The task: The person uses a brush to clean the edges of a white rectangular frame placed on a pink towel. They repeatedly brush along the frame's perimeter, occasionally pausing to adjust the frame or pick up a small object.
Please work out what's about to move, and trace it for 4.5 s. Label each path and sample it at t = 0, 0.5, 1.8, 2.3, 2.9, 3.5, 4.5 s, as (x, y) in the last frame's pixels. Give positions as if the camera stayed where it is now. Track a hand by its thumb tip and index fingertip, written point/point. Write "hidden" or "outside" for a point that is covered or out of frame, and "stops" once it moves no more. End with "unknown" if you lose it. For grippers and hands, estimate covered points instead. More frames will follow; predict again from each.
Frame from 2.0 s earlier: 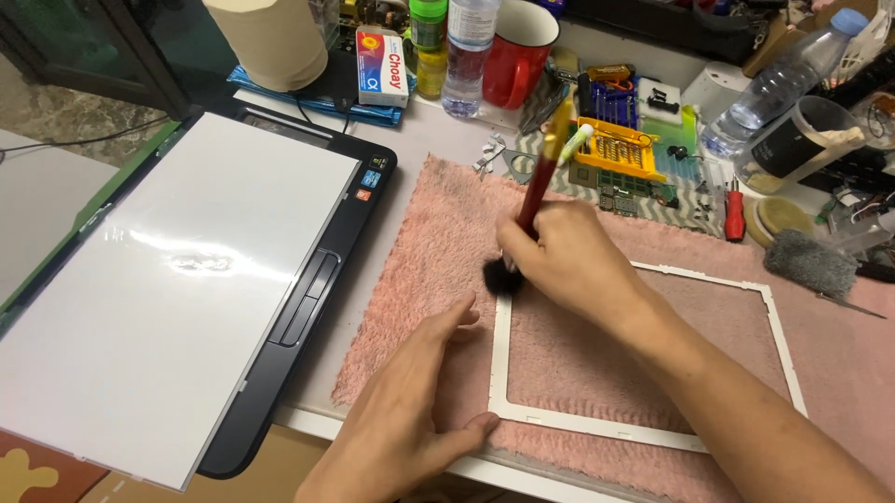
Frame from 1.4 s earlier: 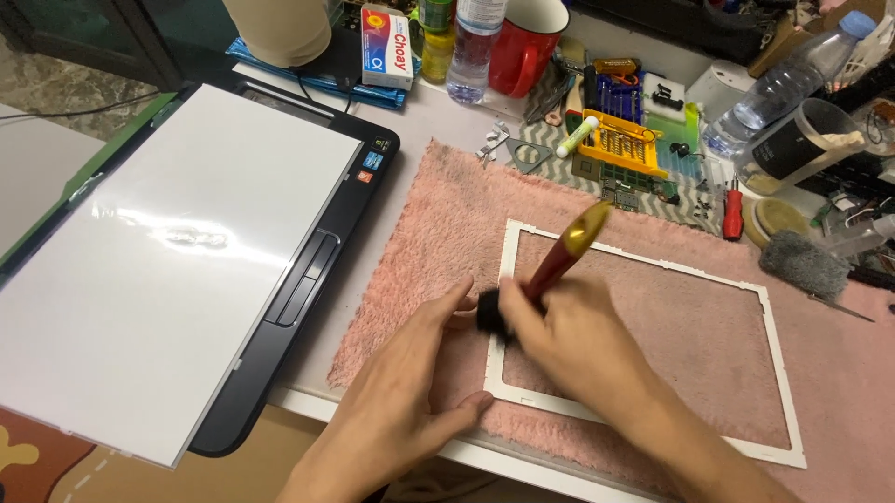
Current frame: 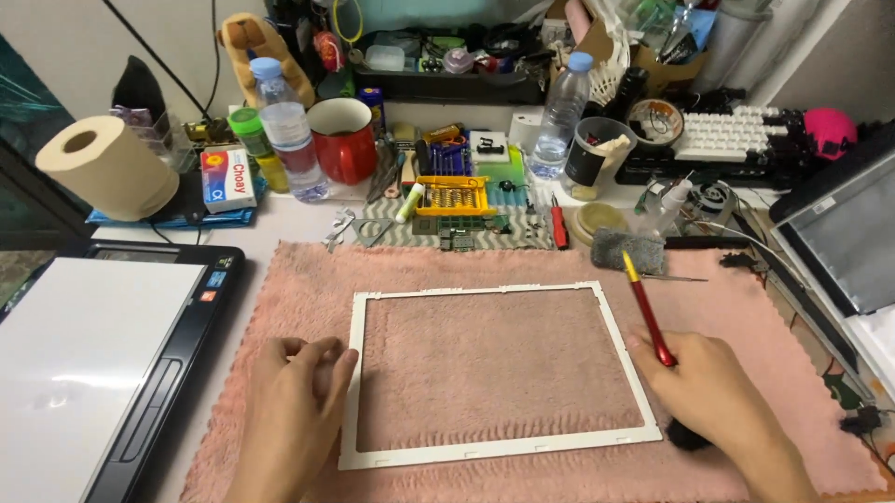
white rectangular plastic frame: (492, 372) (491, 315) (489, 365) stops
red and gold handled brush: (660, 347) (723, 336) (521, 248) (400, 290) (645, 415) (652, 255) (596, 261)
left hand: (350, 357)/(340, 347) (346, 321)/(334, 289) (334, 380)/(323, 374) (310, 356)/(321, 342) (360, 381)/(357, 355) (363, 377)/(362, 354) (371, 370)/(359, 347)
right hand: (631, 338)/(630, 355) (680, 341)/(656, 348) (454, 261)/(452, 274) (360, 321)/(383, 356) (580, 428)/(573, 420) (620, 266)/(615, 267) (572, 273)/(561, 292)

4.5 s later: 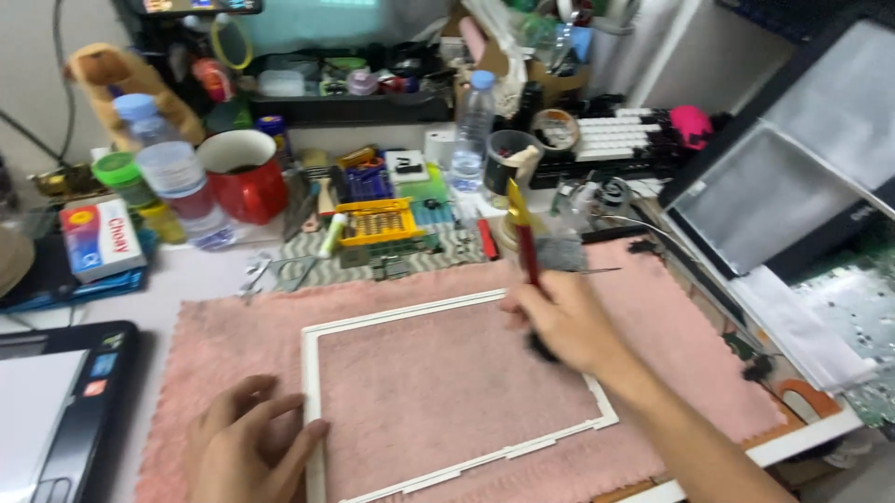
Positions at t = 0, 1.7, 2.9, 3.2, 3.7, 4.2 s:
red and gold handled brush: (530, 272) (612, 323) stops
small clear spray bottle: (578, 207) (588, 185) hidden hidden (635, 421) (599, 336)
left hand: (320, 428)/(303, 405) (316, 422)/(319, 397) (207, 373)/(216, 359) (208, 375)/(219, 360) (215, 372)/(222, 360) (199, 380)/(208, 366)
right hand: (512, 289)/(504, 308) (578, 187)/(601, 153) (322, 502)/(293, 495) outside/(312, 501) (635, 425)/(612, 404) (600, 336)/(579, 319)

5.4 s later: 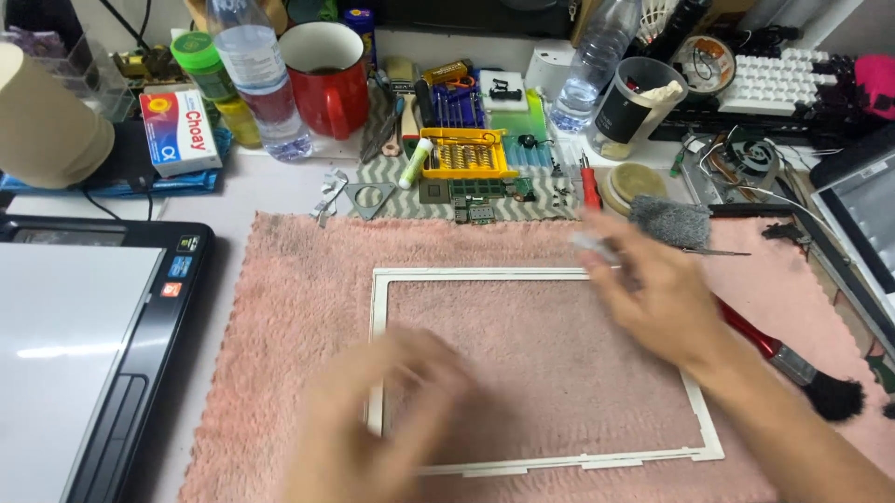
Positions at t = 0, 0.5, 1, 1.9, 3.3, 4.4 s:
red and gold handled brush: (766, 347) (766, 347) (776, 342) (395, 251) (754, 246) (718, 253)
small clear spray bottle: (601, 253) (780, 266) stops
right hand: (587, 261)/(583, 213) (797, 253)/(808, 230) (758, 372)/(760, 339) (381, 279)/(381, 277) (678, 252)/(675, 283) (653, 272)/(668, 284)

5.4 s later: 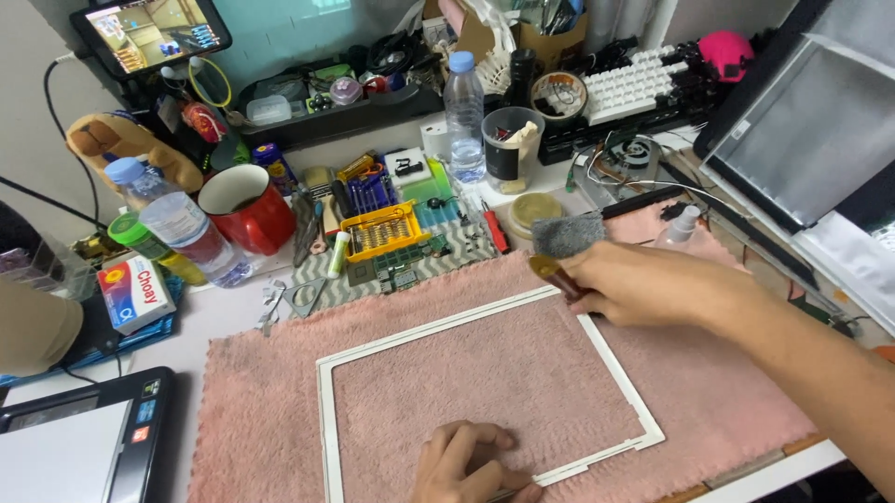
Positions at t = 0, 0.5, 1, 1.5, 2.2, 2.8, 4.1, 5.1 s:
white rectangular plastic frame: (478, 405) (474, 404) (469, 403) (470, 404) (470, 404) (469, 401) (458, 415) (451, 423)
red and gold handled brush: (562, 282) (575, 288) (605, 356) (642, 384) (835, 407) (742, 398) (617, 442) outside
left hand: (545, 478)/(522, 483) (543, 479)/(525, 486) (543, 477)/(524, 487) (543, 480)/(529, 485) (554, 471)/(536, 468) (554, 474)/(537, 474) outside outside
right hand: (572, 308)/(586, 311) (579, 316)/(606, 317) (618, 385)/(650, 389) (646, 420)/(647, 423) (701, 399)/(686, 364) (664, 409)/(642, 394) (555, 490)/(546, 472) outside

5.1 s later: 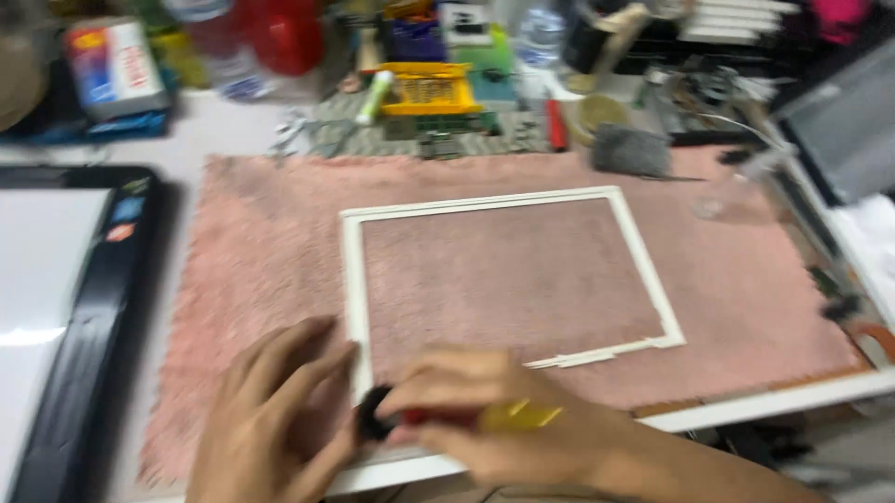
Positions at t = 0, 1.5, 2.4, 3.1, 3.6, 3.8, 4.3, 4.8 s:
white rectangular plastic frame: (503, 291) (508, 290) (515, 290) (510, 280) (512, 284) (514, 286) (515, 290) (526, 284)
red and gold handled brush: (450, 416) (661, 304) (364, 178) (373, 309) (392, 285) (350, 339) (313, 396) (343, 370)
left hand: (365, 419)/(348, 349) (373, 415)/(357, 349) (365, 416)/(320, 331) (359, 416)/(303, 329) (359, 429)/(323, 334) (352, 448)/(346, 360) (344, 455)/(334, 366) (329, 433)/(350, 354)
right hand: (408, 426)/(389, 408) (668, 333)/(679, 316) (342, 213)/(379, 241) (346, 341)/(397, 377) (344, 355)/(366, 366) (338, 399)/(365, 382) (329, 431)/(346, 410) (351, 419)/(363, 405)

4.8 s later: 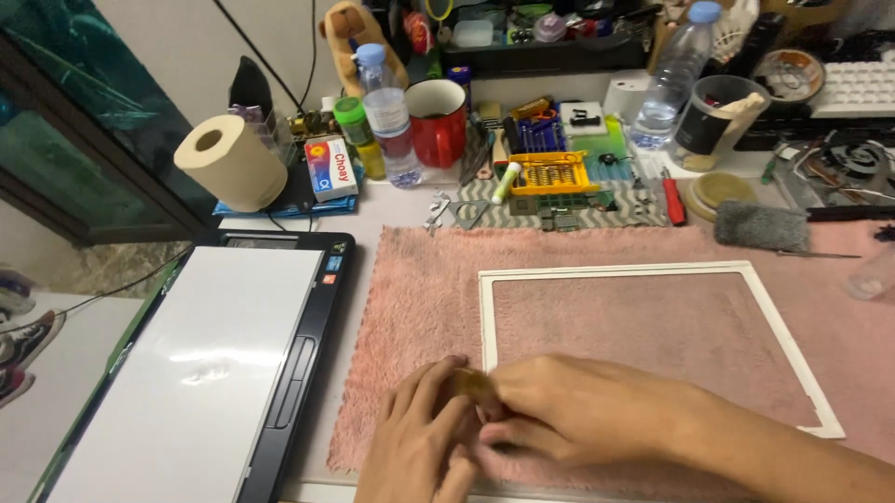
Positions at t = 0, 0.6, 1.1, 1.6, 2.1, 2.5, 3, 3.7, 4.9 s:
red and gold handled brush: (485, 398) (772, 320) (793, 347) (868, 329) outside outside (636, 272) (560, 293) (584, 409)
left hand: (467, 454)/(485, 390) (486, 381)/(487, 353) (512, 329)/(490, 304) (516, 345)/(500, 295) (497, 340)/(488, 298) (496, 343)/(491, 304) (459, 333)/(461, 320) (477, 352)/(468, 331) (459, 331)/(480, 320)
right hand: (491, 440)/(499, 432) (756, 351)/(774, 387) (776, 356)/(769, 362) (838, 337)/(833, 315) outside/(870, 309) (887, 324)/(847, 320) (602, 312)/(590, 326) (504, 306)/(492, 291) (512, 423)/(505, 422)

